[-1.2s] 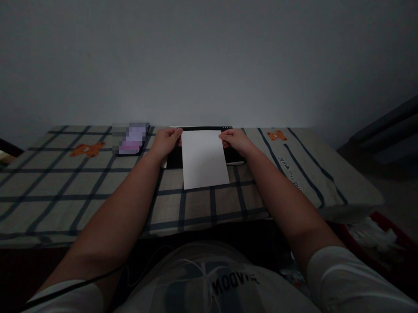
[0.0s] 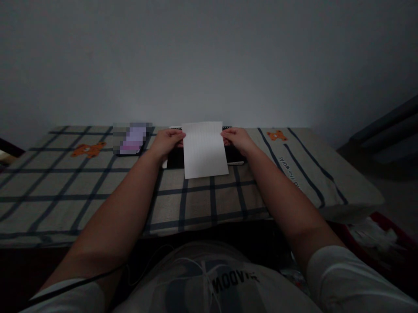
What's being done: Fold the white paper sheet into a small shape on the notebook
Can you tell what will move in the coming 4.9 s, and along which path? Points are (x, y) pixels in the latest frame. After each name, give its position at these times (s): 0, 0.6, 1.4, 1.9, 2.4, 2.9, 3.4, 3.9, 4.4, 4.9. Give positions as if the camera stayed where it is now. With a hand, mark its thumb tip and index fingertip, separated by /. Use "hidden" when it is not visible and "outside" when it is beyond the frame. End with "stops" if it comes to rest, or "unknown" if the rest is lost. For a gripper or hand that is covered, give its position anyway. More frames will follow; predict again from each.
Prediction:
white lined paper sheet: (204, 150) (204, 144) (203, 138) (203, 136) (203, 135) (202, 132) stops

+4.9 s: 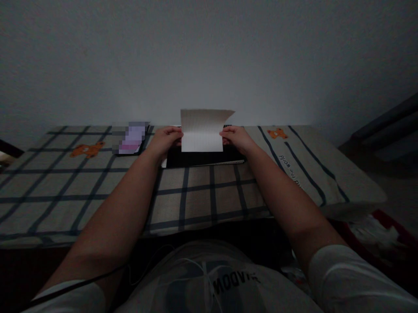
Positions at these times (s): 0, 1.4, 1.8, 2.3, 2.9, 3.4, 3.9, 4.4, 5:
white lined paper sheet: (203, 129) (206, 117) (207, 117) (209, 117) (202, 132) (203, 128) (202, 137) (202, 152) (203, 168)
left hand: (183, 136)/(181, 134) (189, 141)/(194, 137) (189, 143)/(193, 139) (190, 148)/(197, 138) (185, 137)/(187, 135) (186, 134)/(185, 136) (186, 137)/(186, 137) (190, 141)/(191, 143) (202, 147)/(200, 152)
right hand: (219, 134)/(221, 134) (220, 132)/(222, 131) (220, 132)/(222, 131) (221, 132)/(224, 131) (217, 139)/(219, 137) (219, 136)/(219, 134) (216, 134)/(219, 136) (225, 126)/(224, 117) (204, 143)/(204, 145)

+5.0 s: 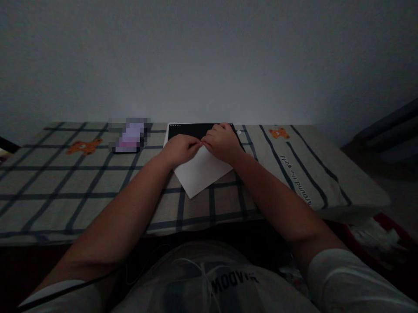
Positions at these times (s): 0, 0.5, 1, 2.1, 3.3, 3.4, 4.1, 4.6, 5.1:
white lined paper sheet: (202, 167) (196, 164) (195, 167) (191, 165) (187, 166) (187, 166) (189, 167) (195, 164) (200, 159)
left hand: (202, 145)/(199, 151) (200, 142)/(199, 144) (201, 147)/(200, 149) (197, 146)/(196, 149) (197, 146)/(197, 147) (196, 146)/(197, 147) (198, 148)/(198, 148) (194, 146)/(195, 147) (186, 142)/(187, 143)
right hand: (203, 142)/(203, 144) (204, 143)/(201, 144) (205, 147)/(204, 147) (208, 144)/(206, 146) (212, 147)/(211, 148) (213, 147)/(211, 148) (203, 149)/(202, 148) (209, 146)/(209, 149) (217, 143)/(217, 146)

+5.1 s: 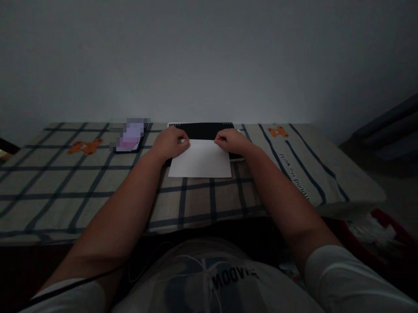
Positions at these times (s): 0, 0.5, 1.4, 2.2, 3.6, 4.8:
white lined paper sheet: (201, 158) (204, 155) (204, 154) (206, 157) (200, 148) (201, 148)
left hand: (186, 142)/(187, 143) (181, 139)/(180, 141) (180, 137)/(181, 138) (186, 135)/(187, 136) (175, 129)/(176, 131) (181, 134)/(183, 132)
right hand: (217, 142)/(217, 145) (222, 140)/(221, 143) (222, 141)/(220, 144) (215, 143)/(214, 145) (229, 133)/(227, 136) (207, 156)/(204, 161)

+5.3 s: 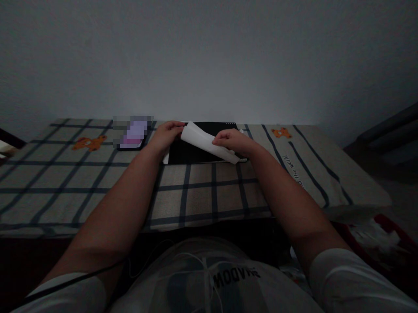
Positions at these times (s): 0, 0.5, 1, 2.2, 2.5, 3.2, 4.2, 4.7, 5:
white lined paper sheet: (207, 143) (207, 144) (204, 150) (206, 150) (206, 152) (205, 152) (208, 157) stops
left hand: (183, 130)/(185, 126) (184, 134)/(185, 126) (203, 142)/(202, 136) (206, 142)/(204, 132) (203, 141)/(204, 133) (201, 140)/(205, 132) (205, 145)/(207, 136) (210, 152)/(206, 133) (208, 149)/(209, 128)
right hand: (212, 143)/(216, 146) (225, 120)/(223, 126) (227, 136)/(227, 140) (210, 144)/(209, 133) (209, 145)/(207, 132) (208, 147)/(207, 132) (213, 141)/(210, 133) (210, 144)/(209, 135) (211, 138)/(210, 135)

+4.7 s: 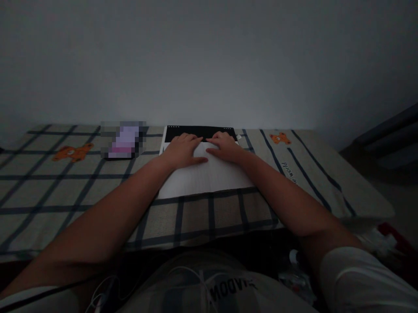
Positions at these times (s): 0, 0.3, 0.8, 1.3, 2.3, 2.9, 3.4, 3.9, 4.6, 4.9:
left hand: (207, 159)/(203, 139) (205, 156)/(206, 134) (201, 138)/(203, 139) (199, 142)/(202, 144) (200, 142)/(201, 145) (200, 141)/(199, 148) stops
right hand: (207, 150)/(205, 141) (208, 144)/(206, 141) (206, 137)/(204, 139) (206, 142)/(204, 143) (205, 143)/(203, 144) (207, 140)/(209, 145) (209, 139)/(212, 147) stops

